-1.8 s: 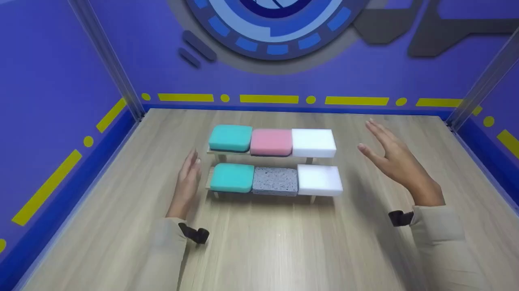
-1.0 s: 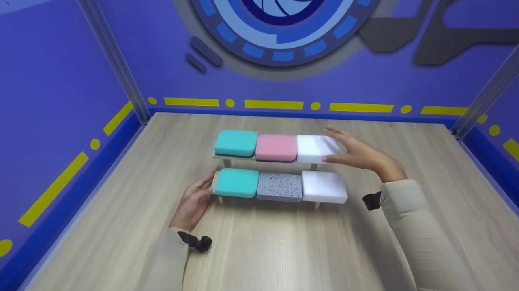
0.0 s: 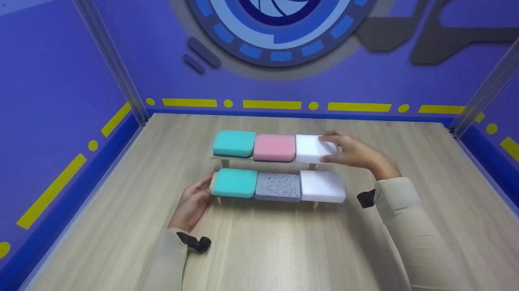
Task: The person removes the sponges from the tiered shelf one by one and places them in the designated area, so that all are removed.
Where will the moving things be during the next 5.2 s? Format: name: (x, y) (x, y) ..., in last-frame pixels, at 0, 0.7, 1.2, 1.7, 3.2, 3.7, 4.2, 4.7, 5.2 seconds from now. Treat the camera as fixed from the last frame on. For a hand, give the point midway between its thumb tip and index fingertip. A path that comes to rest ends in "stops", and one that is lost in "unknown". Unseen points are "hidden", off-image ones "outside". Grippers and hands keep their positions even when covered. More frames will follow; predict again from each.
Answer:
white sponge: (316, 148) (330, 147) (343, 146) (353, 149) (355, 167) (355, 168) (357, 168) (361, 170) (361, 170)
right hand: (323, 152) (338, 150) (350, 151) (359, 153) (361, 171) (359, 173) (360, 166) (355, 148) (330, 139)

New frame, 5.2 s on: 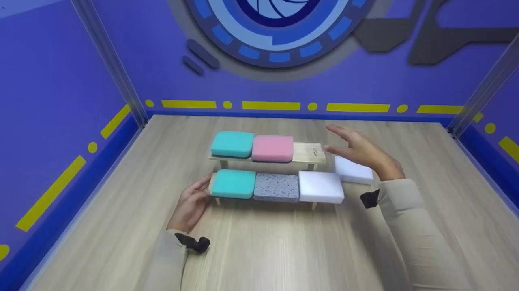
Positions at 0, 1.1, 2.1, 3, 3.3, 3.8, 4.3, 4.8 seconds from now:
pink sponge: (272, 149) (272, 148) (273, 148) (284, 145) (295, 143) (316, 142) (332, 146) (350, 148)
right hand: (328, 140) (283, 150) (284, 152) (294, 149) (305, 146) (326, 145) (343, 149) (361, 152)

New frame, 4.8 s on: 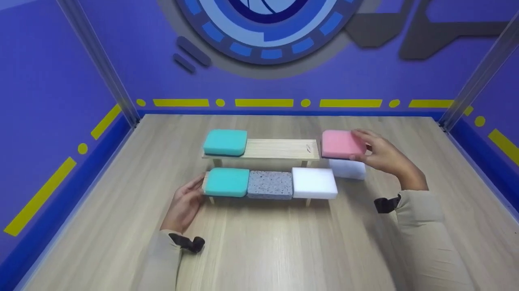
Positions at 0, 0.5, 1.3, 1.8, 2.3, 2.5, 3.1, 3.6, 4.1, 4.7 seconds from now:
pink sponge: (343, 144) (355, 147) (366, 151) (375, 153) (383, 157) (386, 158) (388, 164) (385, 165) stops
right hand: (354, 147) (365, 151) (376, 154) (386, 156) (393, 160) (397, 160) (399, 166) (396, 168) (393, 170) (392, 171)

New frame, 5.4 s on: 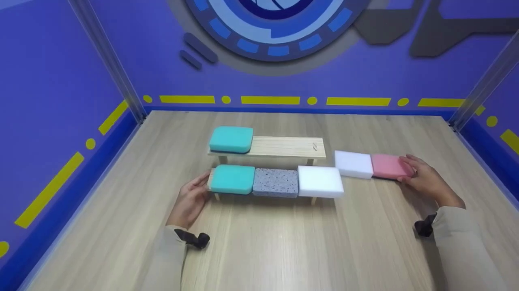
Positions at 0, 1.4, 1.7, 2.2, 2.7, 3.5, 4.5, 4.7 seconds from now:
right hand: (400, 170) (396, 162) (391, 157) (373, 147) (350, 140) (308, 138) (262, 138) (254, 139)

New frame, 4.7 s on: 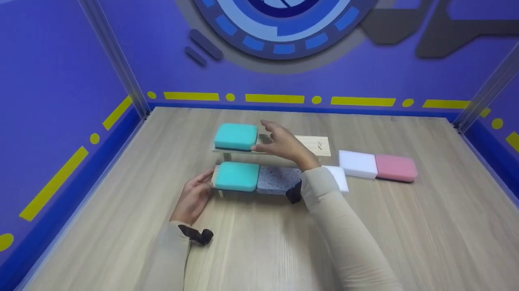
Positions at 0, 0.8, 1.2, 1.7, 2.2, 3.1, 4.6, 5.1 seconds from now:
teal sponge: (236, 137) (234, 137) (235, 138) (241, 138) (251, 136) (274, 131) (319, 134) (335, 136)
right hand: (259, 136) (249, 139) (250, 141) (256, 140) (266, 138) (290, 134) (334, 139) (350, 142)

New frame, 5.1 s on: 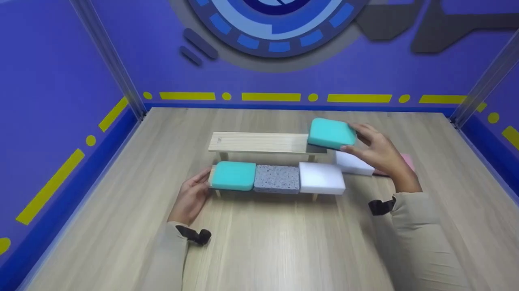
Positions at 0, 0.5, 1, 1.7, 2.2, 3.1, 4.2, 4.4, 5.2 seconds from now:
teal sponge: (332, 133) (347, 138) (355, 144) (367, 157) (365, 167) (361, 178) stops
right hand: (346, 139) (362, 144) (371, 150) (382, 163) (380, 171) (374, 181) (374, 185) (374, 186) (375, 174)

